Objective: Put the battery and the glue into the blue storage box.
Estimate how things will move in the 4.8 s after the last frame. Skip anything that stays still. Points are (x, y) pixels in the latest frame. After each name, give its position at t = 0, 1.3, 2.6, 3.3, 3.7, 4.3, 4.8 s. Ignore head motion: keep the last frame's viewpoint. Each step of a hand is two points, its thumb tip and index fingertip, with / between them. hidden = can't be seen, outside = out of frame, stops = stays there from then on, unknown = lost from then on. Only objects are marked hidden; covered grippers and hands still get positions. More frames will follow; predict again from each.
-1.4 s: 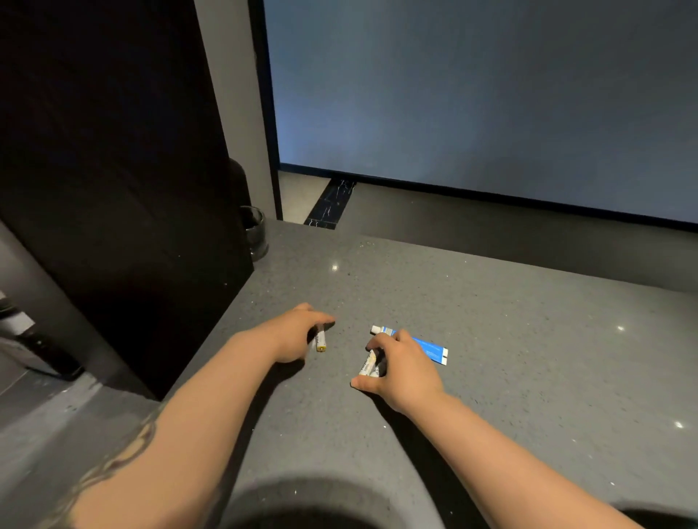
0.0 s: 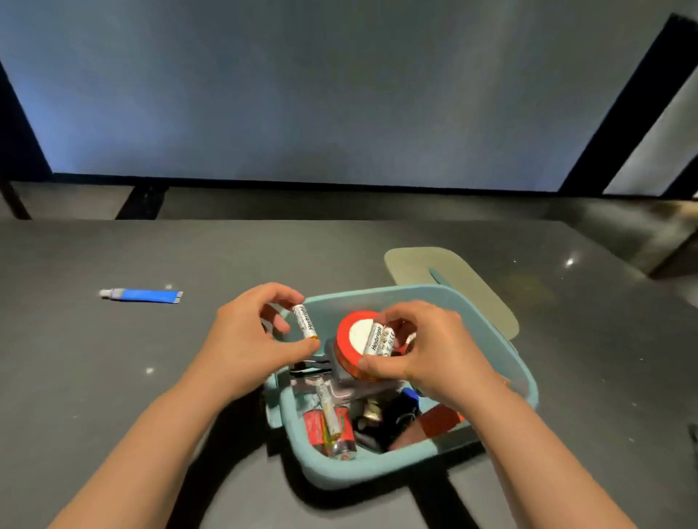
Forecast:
single white battery: (304, 323) hidden hidden hidden hidden (331, 287) (331, 287)
pair of white batteries: (380, 341) hidden hidden hidden (360, 288) stops
blue glue tube: (142, 296) (142, 296) (124, 296) (379, 326) (394, 398) (337, 331) (337, 331)
blue storage box: (401, 387) (401, 387) (401, 387) (401, 387) (401, 387) (391, 380) (309, 333)
left hand: (316, 348)/(307, 309) (433, 342)/(421, 326) (71, 376)/(70, 352) (304, 351)/(309, 324) (327, 374)/(327, 344) (353, 388)/(363, 366) (254, 328)/(259, 313)
right hand: (357, 370)/(373, 331) (460, 340)/(450, 314) (122, 299)/(136, 292) (372, 346)/(380, 330) (385, 407)/(388, 382) (468, 361)/(469, 332) (379, 312)/(382, 294)

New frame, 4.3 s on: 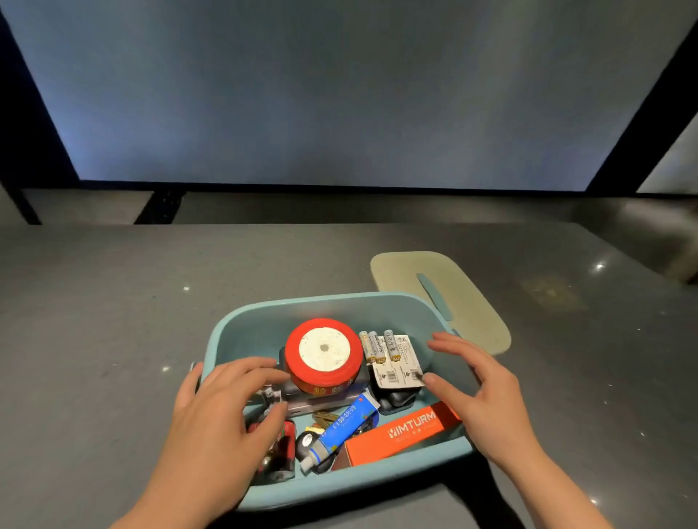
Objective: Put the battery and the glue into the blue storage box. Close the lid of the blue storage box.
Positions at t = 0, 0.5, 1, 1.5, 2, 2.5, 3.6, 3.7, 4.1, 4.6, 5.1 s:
blue storage box: (344, 398) (267, 343) (273, 397) stops
cream lid with blue handle: (438, 298) (438, 298) (438, 298) (436, 315) (432, 257) (280, 319) (257, 325) (255, 325) (256, 325) (284, 313) (277, 313)
left hand: (286, 410)/(295, 386) (194, 340)/(202, 324) (360, 315)/(362, 293) (369, 324)/(365, 300) (237, 318)/(242, 299) (192, 312)/(199, 282) (313, 309)/(310, 275) (310, 310)/(307, 277) (304, 305)/(303, 275) (158, 332)/(129, 314) (150, 329)/(121, 296)
right hand: (425, 381)/(426, 349) (336, 323)/(338, 305) (412, 290)/(406, 277) (434, 293)/(444, 296) (427, 233)/(434, 222) (244, 302)/(245, 292) (331, 297)/(350, 299) (333, 297)/(353, 291) (339, 295)/(356, 279) (194, 339)/(196, 297) (191, 340)/(195, 299)

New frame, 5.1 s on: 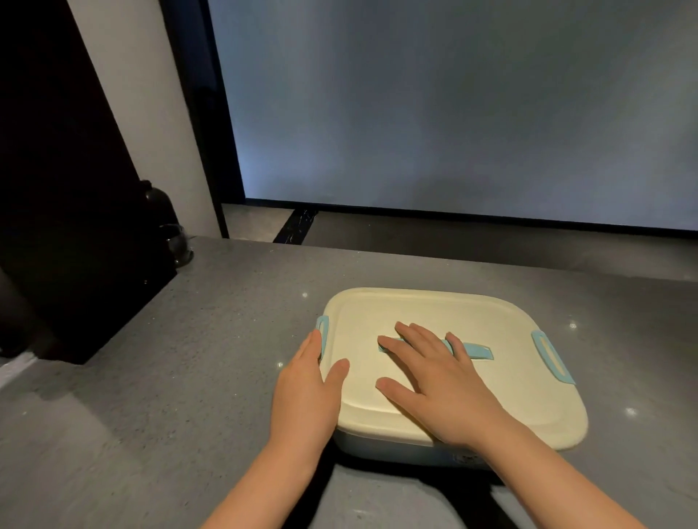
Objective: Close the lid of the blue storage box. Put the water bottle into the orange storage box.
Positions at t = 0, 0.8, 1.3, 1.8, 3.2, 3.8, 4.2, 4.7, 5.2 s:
left hand: (343, 357)/(320, 321) (451, 388)/(442, 349) outside unknown
right hand: (381, 378)/(378, 334) (503, 378)/(500, 345) outside unknown

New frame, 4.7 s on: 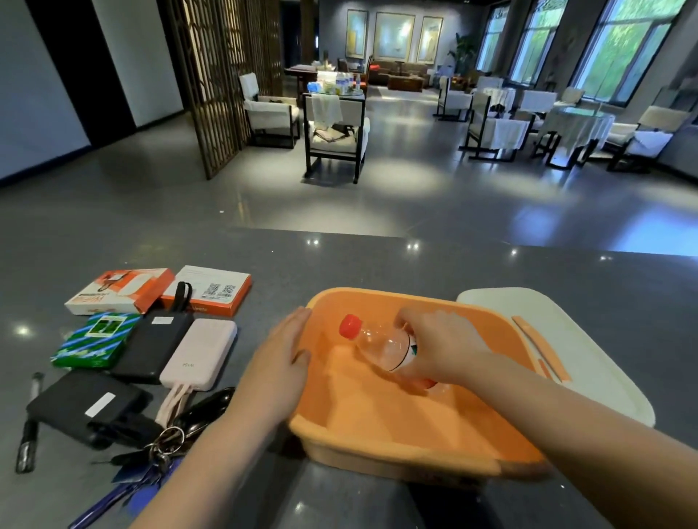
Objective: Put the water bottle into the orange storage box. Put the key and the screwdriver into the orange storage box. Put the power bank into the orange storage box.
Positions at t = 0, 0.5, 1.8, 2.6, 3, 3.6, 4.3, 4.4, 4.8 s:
orange storage box: (414, 384) (432, 389) (407, 384) stops
water bottle with red cap: (393, 351) (364, 362) (376, 391) stops
bunch of keys with blue fobs: (161, 449) (161, 449) (179, 463) (159, 394) (424, 352) (454, 369) (443, 373) stops
slim screwdriver with clear handle: (29, 425) (29, 425) (29, 425) (1, 384) (285, 286) (433, 353) (440, 434) stops
left hand: (307, 351)/(309, 304) (300, 351)/(298, 311) (63, 429)/(77, 393) outside (255, 320)/(255, 307) (412, 372)/(411, 367) (429, 399)/(428, 394) (404, 367)/(398, 364) (123, 396)/(126, 380)
right hand: (399, 370)/(397, 330) (369, 374)/(366, 343) (178, 426)/(179, 425) (157, 343)/(157, 346) (425, 281)/(436, 288) (473, 333)/(468, 327) (465, 353)/(454, 336) (429, 345)/(420, 327) (178, 394)/(157, 382)

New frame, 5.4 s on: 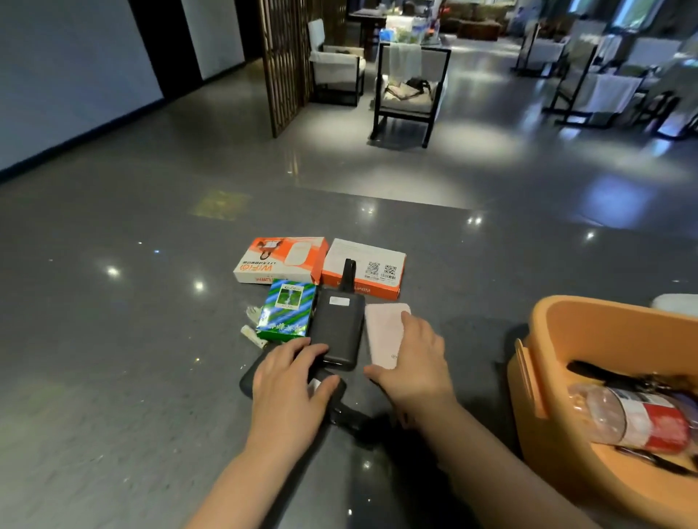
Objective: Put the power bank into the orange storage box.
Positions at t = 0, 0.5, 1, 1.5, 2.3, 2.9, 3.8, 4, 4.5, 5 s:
pink power bank: (389, 335) (411, 346) (418, 361) (414, 372) (443, 399) outside outside stops
black power bank with strap: (337, 327) (341, 324) (328, 349) (318, 361) (322, 335) (573, 348) (636, 352) (669, 366) (683, 410) (678, 444)
left hand: (334, 374)/(327, 340) (365, 333)/(331, 290) (352, 368)/(316, 307) (342, 383)/(305, 327) (362, 355)/(322, 291) (674, 401)/(632, 293) outside outside outside (616, 344)/(603, 340)
right hand: (366, 362)/(406, 310) (385, 367)/(436, 320) (421, 391)/(388, 328) (382, 404)/(416, 340) (388, 401)/(436, 345) outside/(696, 390) (697, 378)/(664, 381) outside outside outside/(686, 410)

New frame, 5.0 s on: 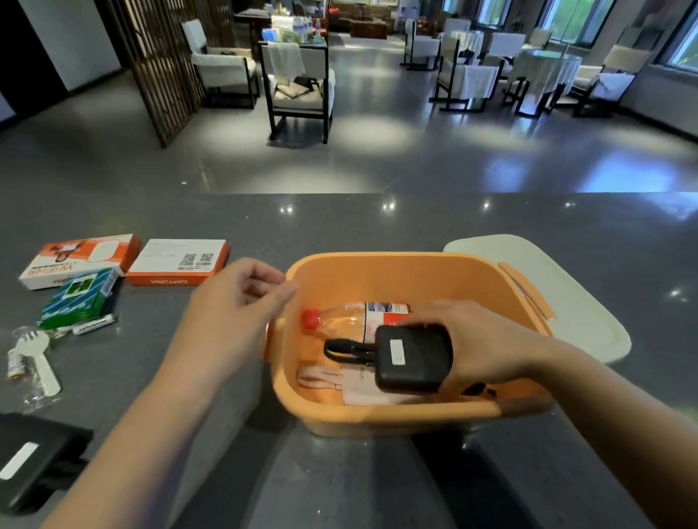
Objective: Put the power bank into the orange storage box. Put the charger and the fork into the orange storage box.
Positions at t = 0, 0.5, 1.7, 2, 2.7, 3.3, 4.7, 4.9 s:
black power bank with strap: (425, 358) (402, 376) (388, 367) (388, 367) (388, 367) (388, 367) hidden hidden
black power bank with strap: (33, 458) (33, 458) (133, 435) (150, 426) (162, 400) (402, 314) (400, 367) (402, 367)
white plastic fork in wrapper: (40, 361) (40, 361) (40, 361) (40, 361) (7, 370) (255, 273) (462, 344) (460, 355)
left hand: (297, 283)/(290, 282) (253, 351)/(248, 322) (27, 482)/(43, 479) outside (4, 395)/outside (261, 305)/(245, 320) (450, 377)/(439, 322) (447, 376)/(437, 323)
right hand: (431, 396)/(393, 327) (362, 374)/(339, 319) (44, 488)/(107, 403) (71, 477)/(123, 398) (80, 455)/(117, 365) (389, 363)/(373, 267) (476, 336)/(470, 341) (476, 344)/(472, 352)

